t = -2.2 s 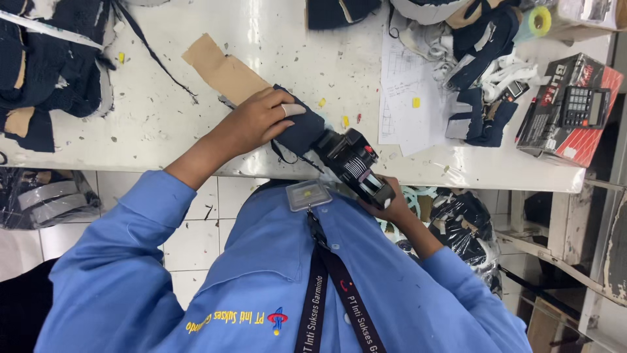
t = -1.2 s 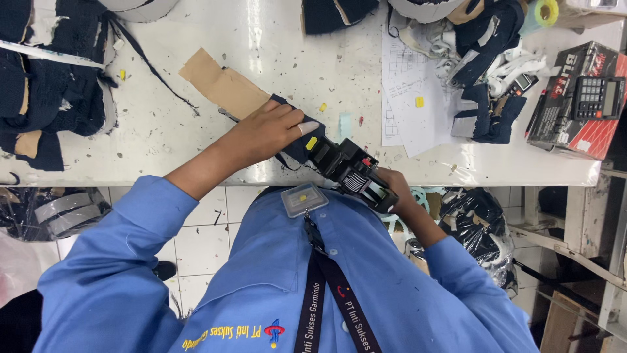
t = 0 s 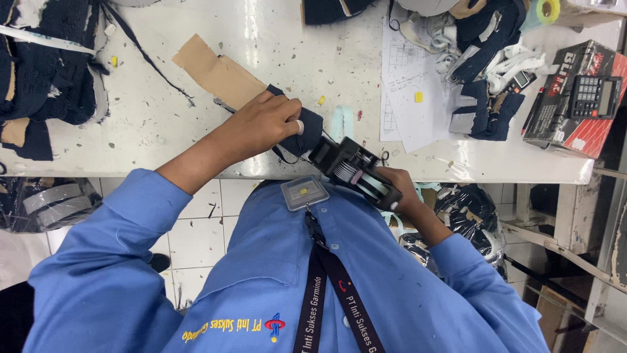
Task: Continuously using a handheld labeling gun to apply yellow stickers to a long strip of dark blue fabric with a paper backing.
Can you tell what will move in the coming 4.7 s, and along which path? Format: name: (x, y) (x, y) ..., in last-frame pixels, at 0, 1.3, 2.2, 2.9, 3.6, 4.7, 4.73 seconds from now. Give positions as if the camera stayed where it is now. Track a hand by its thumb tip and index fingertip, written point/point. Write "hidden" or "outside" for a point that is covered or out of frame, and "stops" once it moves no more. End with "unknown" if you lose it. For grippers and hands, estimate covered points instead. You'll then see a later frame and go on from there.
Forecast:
right hand: (370, 202)/(369, 186) (356, 191)/(355, 176) (365, 199)/(363, 183) (365, 198)/(368, 185) (369, 201)/(370, 184) (375, 170)/(372, 176) (370, 177)/(367, 175)

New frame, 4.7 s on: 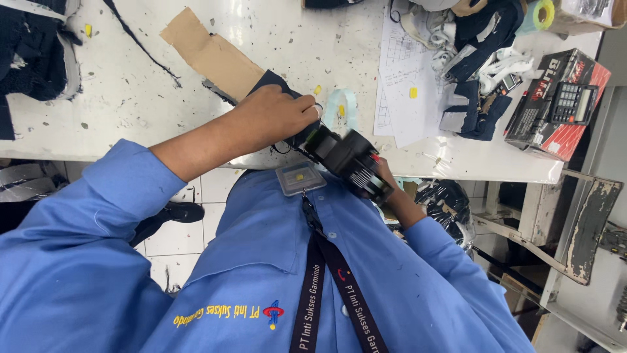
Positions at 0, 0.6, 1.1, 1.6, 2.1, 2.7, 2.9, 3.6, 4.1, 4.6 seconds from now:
black handheld labeling gun: (350, 162) (357, 164) (340, 156) (370, 113) (342, 46) (356, 73) (356, 75) (370, 151) (348, 162) (343, 161)
stack of dark blue fabric strips with paper backing: (257, 88) (258, 88) (257, 89) (260, 82) (264, 73) (264, 73) (264, 73) (260, 92) (253, 82) (255, 76)
left hand: (287, 125)/(302, 122) (287, 122)/(301, 122) (288, 120)/(300, 123) (268, 90)/(274, 73) outside (610, 151)/outside (619, 188)/(598, 177) (281, 111)/(287, 125) (281, 103)/(294, 114) (289, 100)/(309, 105)
right hand: (366, 171)/(363, 169) (361, 195)/(369, 185) (351, 188)/(350, 157) (367, 155)/(375, 151) (368, 123)/(377, 130) (362, 99)/(370, 104) (359, 95)/(367, 99) (367, 190)/(375, 183) (360, 183)/(365, 183) (353, 174)/(358, 174)

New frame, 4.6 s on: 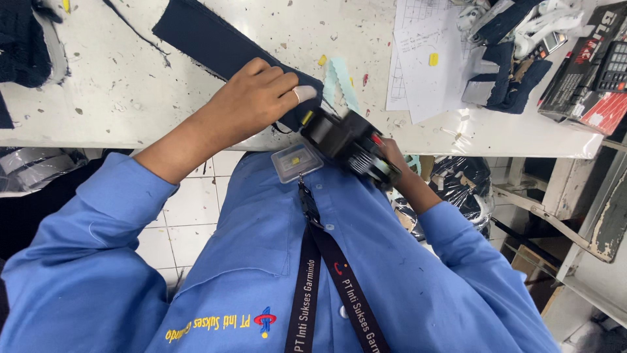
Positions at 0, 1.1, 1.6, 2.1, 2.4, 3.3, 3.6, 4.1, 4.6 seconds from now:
black handheld labeling gun: (351, 145) (354, 150) (347, 141) (358, 152) (355, 147) (364, 148) (361, 145) (377, 97) (339, 54)
left hand: (281, 87)/(304, 93) (277, 90)/(290, 106) (277, 96)/(292, 99) (269, 92)/(292, 105) (269, 101)/(299, 101) (272, 98)/(292, 108) (271, 99)/(289, 107) (260, 84)/(283, 105) (269, 104)/(276, 108)
right hand: (362, 159)/(367, 159) (371, 165)/(374, 165) (362, 156)/(374, 161) (362, 169)/(367, 167) (363, 163)/(361, 151) (370, 168)/(370, 171) (372, 163)/(373, 164) (373, 142)/(379, 130) (317, 109)/(328, 84)

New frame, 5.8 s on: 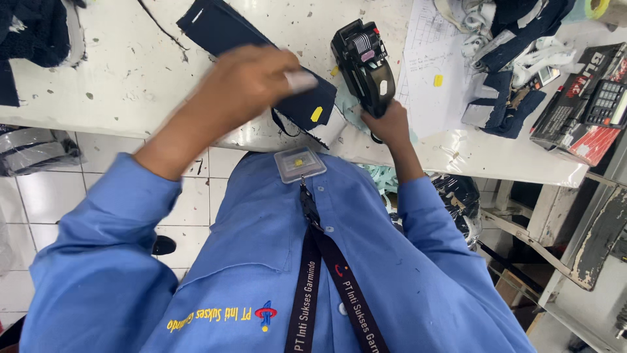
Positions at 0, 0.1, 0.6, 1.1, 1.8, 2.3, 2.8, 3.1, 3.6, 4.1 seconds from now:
black handheld labeling gun: (364, 69) (362, 65) (357, 137) (373, 149) (362, 140) (375, 148) (370, 148) (368, 146) (389, 132) (380, 136)
stack of dark blue fabric strips with paper backing: (260, 65) (259, 64) (255, 53) (259, 51) stops
left hand: (294, 87)/(311, 79) (296, 95)/(302, 109) (308, 95)/(309, 86) (307, 95)/(301, 100) (312, 93)/(306, 100) (309, 93)/(307, 102) (311, 92)/(309, 101) (308, 99)/(311, 101) (278, 79)/(300, 94) (307, 97)/(307, 101)
right hand: (364, 117)/(378, 119) (361, 111)/(372, 101) (366, 172)/(368, 148) (381, 179)/(387, 156) (382, 172)/(382, 159) (378, 177)/(383, 163) (384, 180)/(379, 155) (382, 176)/(379, 148) (394, 165)/(401, 158) (379, 166)/(384, 157)

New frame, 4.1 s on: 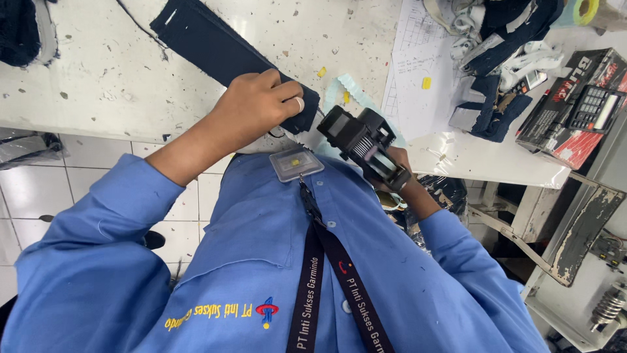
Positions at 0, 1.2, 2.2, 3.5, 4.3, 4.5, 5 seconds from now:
black handheld labeling gun: (363, 145) (360, 140) (358, 143) (352, 133) (365, 130) (362, 147) (359, 161)
stack of dark blue fabric strips with paper backing: (237, 63) (233, 63) (231, 63) (230, 66) (228, 80) (233, 73) (229, 75)
left hand: (287, 108)/(287, 113) (287, 105)/(286, 111) (284, 109)/(286, 112) (262, 106)/(286, 108) (279, 137)/(298, 116) (280, 129)/(297, 98) (285, 113)/(305, 105)
right hand: (362, 175)/(367, 166) (364, 172)/(369, 160) (365, 168)/(372, 156) (361, 158)/(361, 156) (367, 171)/(371, 163) (358, 183)/(365, 179) (354, 193)/(365, 193)

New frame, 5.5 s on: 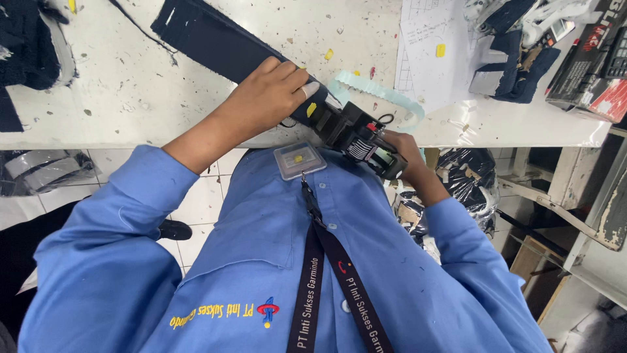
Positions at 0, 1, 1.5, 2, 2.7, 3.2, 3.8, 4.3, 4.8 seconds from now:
black handheld labeling gun: (359, 138) (360, 138) (354, 130) (369, 140) (368, 140) (402, 93) (395, 84) (379, 9) outside
stack of dark blue fabric strips with paper backing: (242, 59) (242, 62) (241, 60) (242, 62) (241, 60) (242, 57) (249, 75) (256, 72) (253, 46)
left hand: (289, 88)/(312, 90) (294, 92)/(303, 96) (276, 91)/(302, 94) (276, 87)/(297, 101) (294, 99)/(294, 104) (290, 95)/(290, 93) (287, 95)/(295, 96) (178, 25)/(193, 35) (337, 111)/(340, 109)
right hand: (370, 166)/(368, 152) (376, 161)/(378, 155) (369, 163)/(366, 147) (375, 162)/(377, 147) (369, 160)/(369, 151) (388, 122)/(405, 131) (382, 120)/(391, 120) (359, 77)/(377, 57) (378, 126)/(381, 127)

